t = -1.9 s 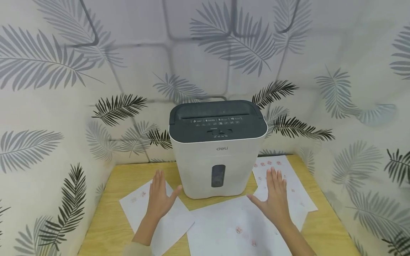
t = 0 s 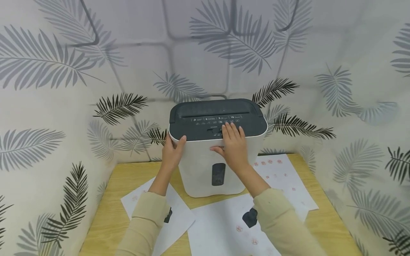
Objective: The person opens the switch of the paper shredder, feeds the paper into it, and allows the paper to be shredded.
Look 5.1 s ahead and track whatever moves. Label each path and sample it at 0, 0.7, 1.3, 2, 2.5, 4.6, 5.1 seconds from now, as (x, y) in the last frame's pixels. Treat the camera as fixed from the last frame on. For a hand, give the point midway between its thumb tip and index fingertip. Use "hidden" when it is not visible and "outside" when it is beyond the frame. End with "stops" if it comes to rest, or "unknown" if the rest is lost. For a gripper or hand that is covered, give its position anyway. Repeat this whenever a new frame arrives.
left hand: (180, 133) (180, 133) (181, 133) (180, 141) (188, 169) (232, 219) (238, 217)
right hand: (217, 137) (216, 136) (215, 136) (233, 151) (255, 184) unknown

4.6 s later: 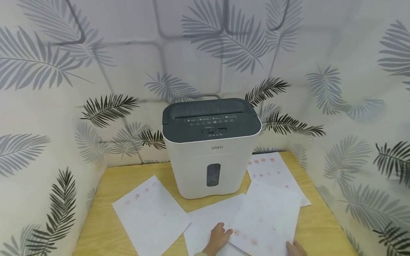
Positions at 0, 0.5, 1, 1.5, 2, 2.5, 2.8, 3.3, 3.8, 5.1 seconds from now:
white paper sheet with red stamps: (268, 218) (268, 216) (267, 212) (257, 208) (241, 202) (234, 180) (232, 161) (234, 128) (240, 84) (221, 107)
left hand: (228, 219) (234, 216) (233, 217) (223, 215) (216, 205) (205, 184) (199, 172) (199, 148) (200, 112) (179, 104)

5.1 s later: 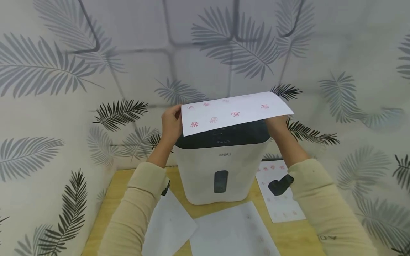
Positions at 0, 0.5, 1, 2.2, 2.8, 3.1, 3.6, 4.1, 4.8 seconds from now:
white paper sheet with red stamps: (233, 114) (232, 109) (228, 111) (224, 112) (221, 116) (221, 116) (221, 116) hidden hidden
left hand: (189, 110) (190, 110) (192, 116) (197, 117) (191, 120) (177, 134) (180, 165) (198, 204) (210, 239)

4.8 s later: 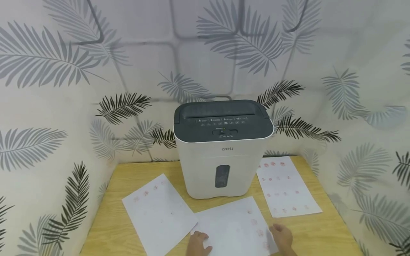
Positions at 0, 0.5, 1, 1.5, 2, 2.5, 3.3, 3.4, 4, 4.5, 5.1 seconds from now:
white paper sheet with a row of red stamps: (232, 230) (232, 231) (235, 233) (243, 229) (238, 228) (232, 218) (232, 161) (233, 153) (239, 112) (241, 78) (230, 90)
left hand: (210, 233) (212, 236) (213, 236) (215, 215) (216, 209) (209, 203) (202, 157) (202, 152) (201, 116) (198, 94) (198, 100)
right hand: (268, 219) (266, 226) (267, 224) (267, 204) (259, 189) (255, 204) (263, 158) (264, 153) (275, 113) (279, 88) (263, 94)

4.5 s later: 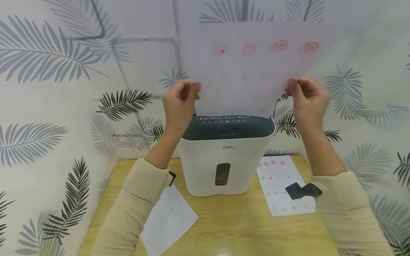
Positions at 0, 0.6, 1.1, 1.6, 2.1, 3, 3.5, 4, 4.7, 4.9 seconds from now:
white paper sheet with a row of red stamps: (247, 74) (234, 87) (233, 82) (231, 89) (225, 109) (225, 109) (225, 109) (225, 109) hidden hidden
left hand: (200, 91) (200, 97) (200, 96) (198, 102) (186, 112) (183, 123) (184, 123) (184, 123) (178, 130) (174, 143)
right hand: (282, 87) (266, 92) (264, 91) (257, 99) (264, 115) (265, 121) (265, 121) (266, 121) (268, 129) (267, 142)

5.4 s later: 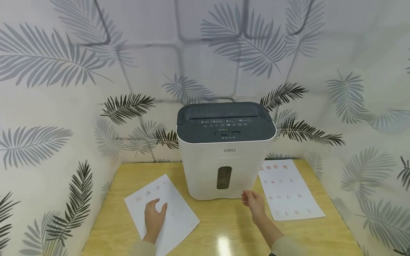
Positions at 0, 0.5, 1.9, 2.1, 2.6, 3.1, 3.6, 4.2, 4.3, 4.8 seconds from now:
white paper sheet with a row of red stamps: (161, 213) (161, 214) (171, 223) (172, 222) (179, 218) (188, 219) (201, 210) (214, 182) (218, 177) (228, 149)
left hand: (167, 196) (165, 225) (157, 237) (156, 234) (162, 227) (167, 221) (180, 210) (189, 187) (190, 182) (197, 155)
right hand: (243, 187) (228, 212) (204, 227) (205, 229) (215, 229) (217, 215) (229, 202) (245, 182) (248, 177) (264, 149)

